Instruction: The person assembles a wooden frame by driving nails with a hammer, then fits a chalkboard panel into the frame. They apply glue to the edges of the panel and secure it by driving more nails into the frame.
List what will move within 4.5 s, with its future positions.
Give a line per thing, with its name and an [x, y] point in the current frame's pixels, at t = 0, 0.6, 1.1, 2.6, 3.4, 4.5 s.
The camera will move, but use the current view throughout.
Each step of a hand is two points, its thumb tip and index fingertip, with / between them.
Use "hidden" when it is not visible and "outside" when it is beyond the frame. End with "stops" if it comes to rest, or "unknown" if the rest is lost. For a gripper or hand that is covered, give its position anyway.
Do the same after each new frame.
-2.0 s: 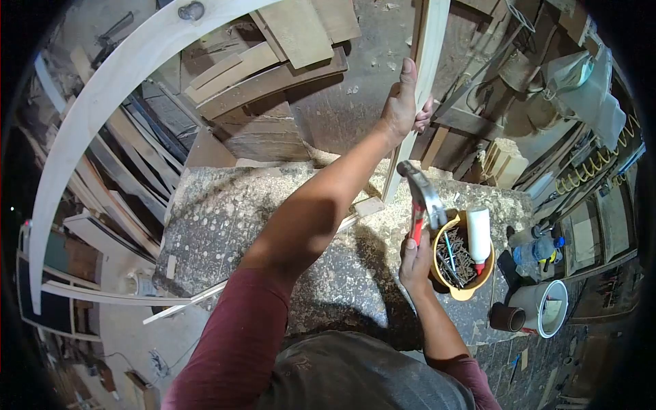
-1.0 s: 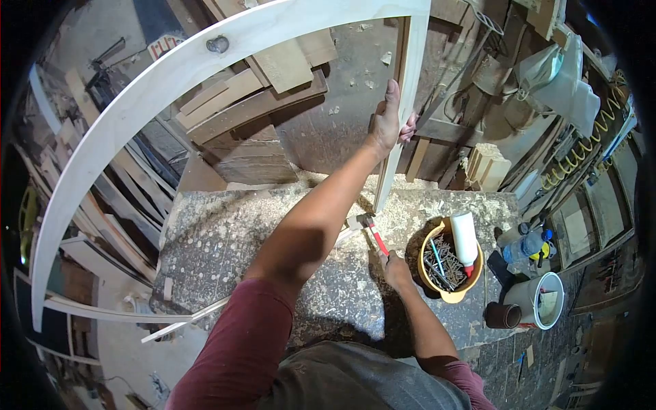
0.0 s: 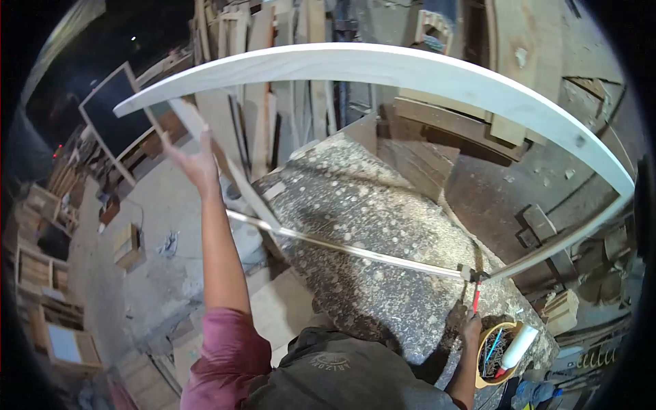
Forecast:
red-handled claw hammer: [476, 294] [463, 306] [399, 327] [390, 319] [284, 226] [276, 182]
pale wooden frame: [400, 67] [373, 73] [399, 77] [245, 62] [270, 42] [224, 54]
long grooved wooden rail: [348, 249] [328, 238] [351, 238] [311, 226] [229, 179] [206, 189]
left hand: [215, 127]/[177, 128] [223, 149]/[224, 150] [222, 146]/[221, 152] [215, 148]/[230, 156] [219, 132]/[239, 150] [232, 154]/[246, 152]
right hand: [472, 307]/[470, 315] [452, 317]/[457, 323] [430, 318]/[437, 323] [385, 329]/[395, 327] [280, 232]/[284, 227] [265, 195]/[281, 180]

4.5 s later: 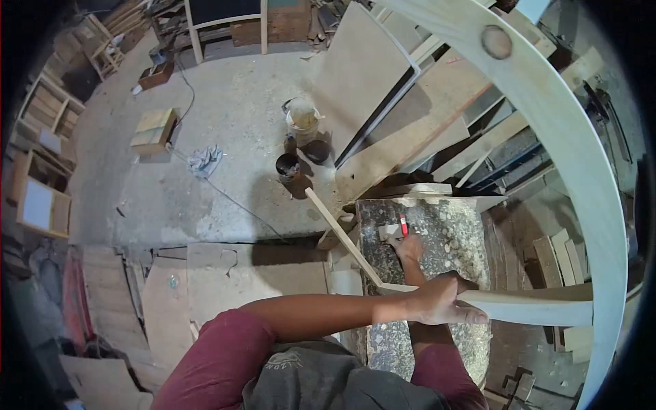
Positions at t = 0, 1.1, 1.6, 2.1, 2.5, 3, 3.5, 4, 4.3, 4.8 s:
red-handled claw hammer: [404, 228] [418, 302] [418, 301] [400, 313] [413, 311] [401, 314] [424, 312] [398, 316] [394, 347] [398, 381]
pale wooden frame: [569, 133] [610, 275] [610, 281] [610, 271] [612, 268] [614, 274] [619, 285] [623, 293] [606, 269] [579, 266]
long grooved wooden rail: [374, 277] [413, 329] [416, 333] [412, 327] [415, 332] [409, 324] [416, 329] [404, 302] stops
small wooden block: [388, 233] [407, 312] [404, 311] [429, 328] stops
left hand: [478, 325]/[477, 304] [491, 301]/[475, 303] [495, 305]/[479, 305] [495, 297]/[473, 302] [497, 297]/[475, 301] [509, 293]/[485, 297] [518, 300]/[491, 307] [530, 296]/[499, 301] [515, 275]/[492, 284] [491, 271]/[474, 275]
right hand: [387, 241]/[410, 232] [404, 310]/[410, 309] [409, 309]/[411, 310] [406, 326]/[407, 319] [418, 330]/[413, 325] [408, 327]/[406, 324] [422, 330]/[419, 325] [407, 335]/[406, 334] [400, 359]/[405, 358] [409, 389]/[415, 387]

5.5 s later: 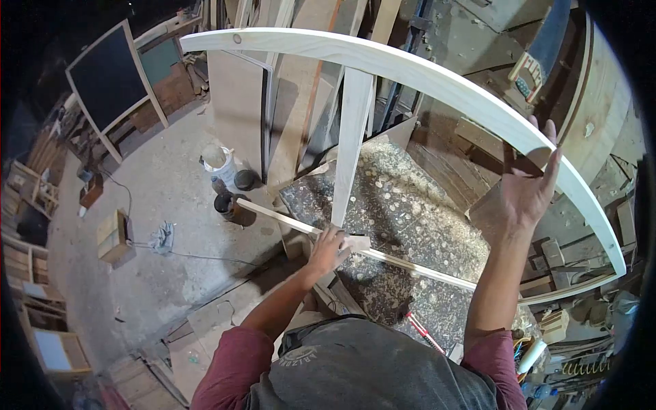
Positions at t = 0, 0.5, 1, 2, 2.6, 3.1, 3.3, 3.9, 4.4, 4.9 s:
pale wooden frame: [446, 84] [433, 78] [437, 80] [536, 138] [580, 253] [502, 393] outside outside outside [362, 284]
small wooden block: [357, 243] [341, 230] [292, 192] hidden hidden hidden [324, 207] stops
left hand: [349, 245]/[345, 232] [339, 244]/[343, 234] [300, 210]/[300, 204] [400, 76]/[404, 33] [374, 134]/[348, 113] [190, 301]/[191, 274] [114, 325]/[113, 311] [175, 367]/[159, 339] [159, 302]/[159, 303] [246, 207]/[238, 200]
right hand: [564, 154]/[547, 124] [550, 147]/[546, 134] [549, 145]/[547, 143] [582, 192]/[571, 188] [606, 288]/[602, 270] [577, 393]/[586, 371] unknown

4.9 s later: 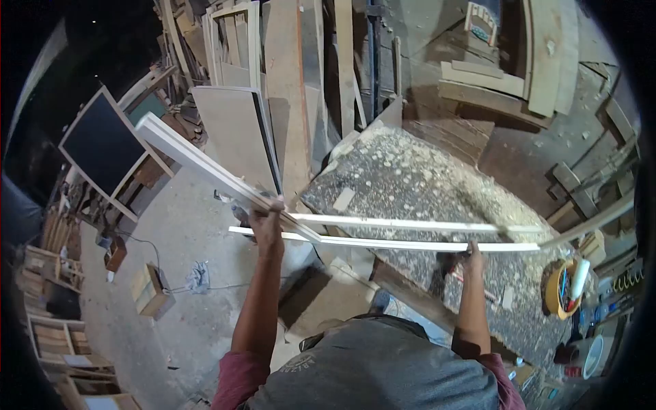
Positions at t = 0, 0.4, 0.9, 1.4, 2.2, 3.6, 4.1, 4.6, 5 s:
pale wooden frame: [400, 245] [392, 224] [360, 186] [368, 178] [401, 183] [312, 154] [278, 146] [246, 148] [247, 143]
long grooved wooden rail: [405, 224] [405, 224] [382, 217] [379, 208] [423, 182] [290, 122] stops
left hand: [279, 201]/[270, 198] [305, 171]/[300, 168] [312, 157]/[308, 157] [317, 156]/[311, 157] [313, 137]/[308, 139] [296, 119]/[294, 115] [281, 131]/[283, 126] stops
right hand: [473, 239]/[470, 243] [462, 232]/[457, 241] [409, 212]/[414, 202] [406, 212]/[401, 203] [424, 194]/[425, 188] [396, 156]/[399, 145] [258, 102]/[259, 93] [249, 97]/[247, 91] [247, 98]/[244, 90]

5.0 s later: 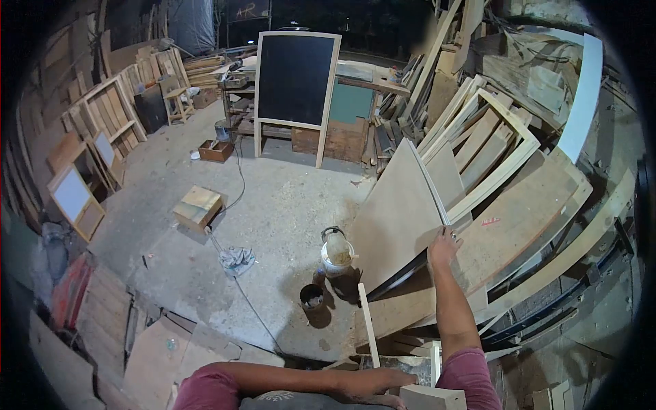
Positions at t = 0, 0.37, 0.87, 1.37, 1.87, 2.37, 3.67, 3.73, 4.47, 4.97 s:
pale wooden frame: [376, 364] [368, 364] [374, 363] [376, 363] [374, 363] [372, 362] outside outside outside outside
black chalkboard panel: [402, 274] [403, 269] [405, 270] [406, 268] [413, 261] [416, 259] [431, 287] [430, 286] [432, 288] [437, 276]
left hand: [401, 409]/[415, 391] outside/[409, 398] [398, 409]/[411, 394] [399, 408]/[411, 392] [398, 408]/[407, 394] [402, 408]/[410, 395] [403, 409]/[409, 397] [403, 409]/[408, 398] outside/[408, 399] [380, 405]/[390, 390]
right hand: [439, 238]/[446, 226] [434, 233]/[438, 225] [432, 237]/[440, 224] [434, 232]/[439, 225] [441, 225]/[441, 223] [439, 236]/[442, 237] [448, 321]/[451, 316] [448, 318]/[450, 316] [447, 332]/[451, 326] [456, 304]/[459, 304]

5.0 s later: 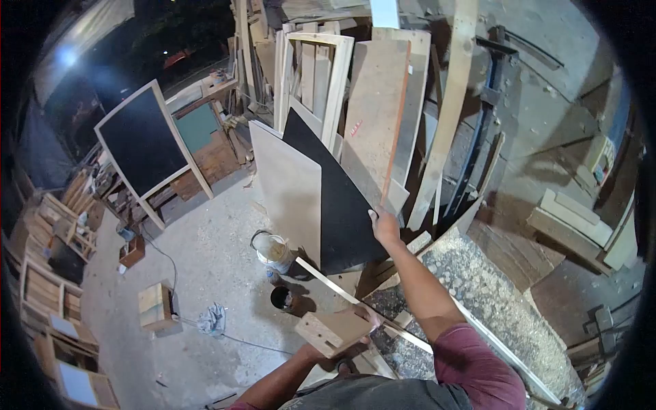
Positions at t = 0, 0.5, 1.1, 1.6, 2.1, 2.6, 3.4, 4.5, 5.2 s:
pale wooden frame: [415, 341] [385, 346] [376, 351] [427, 365] [465, 376] [477, 391] [453, 408] outside outside
black chalkboard panel: [338, 205] [332, 201] [322, 190] [411, 175] [488, 247] [494, 275] [511, 307] [461, 297] hidden
left hand: [367, 341]/[364, 323] [372, 332]/[374, 314] [376, 326]/[375, 308] [392, 305]/[393, 290] [398, 298]/[385, 275] [404, 300]/[389, 283] [392, 300]/[380, 277] outside/[252, 394] outside/[262, 371]
right hand: [371, 213]/[375, 211] [353, 182]/[360, 180] [346, 148]/[359, 147] [497, 127]/[502, 136] [581, 305]/[575, 305] [582, 338]/[576, 337] [606, 307]/[617, 297] [586, 198]/[618, 221] unknown

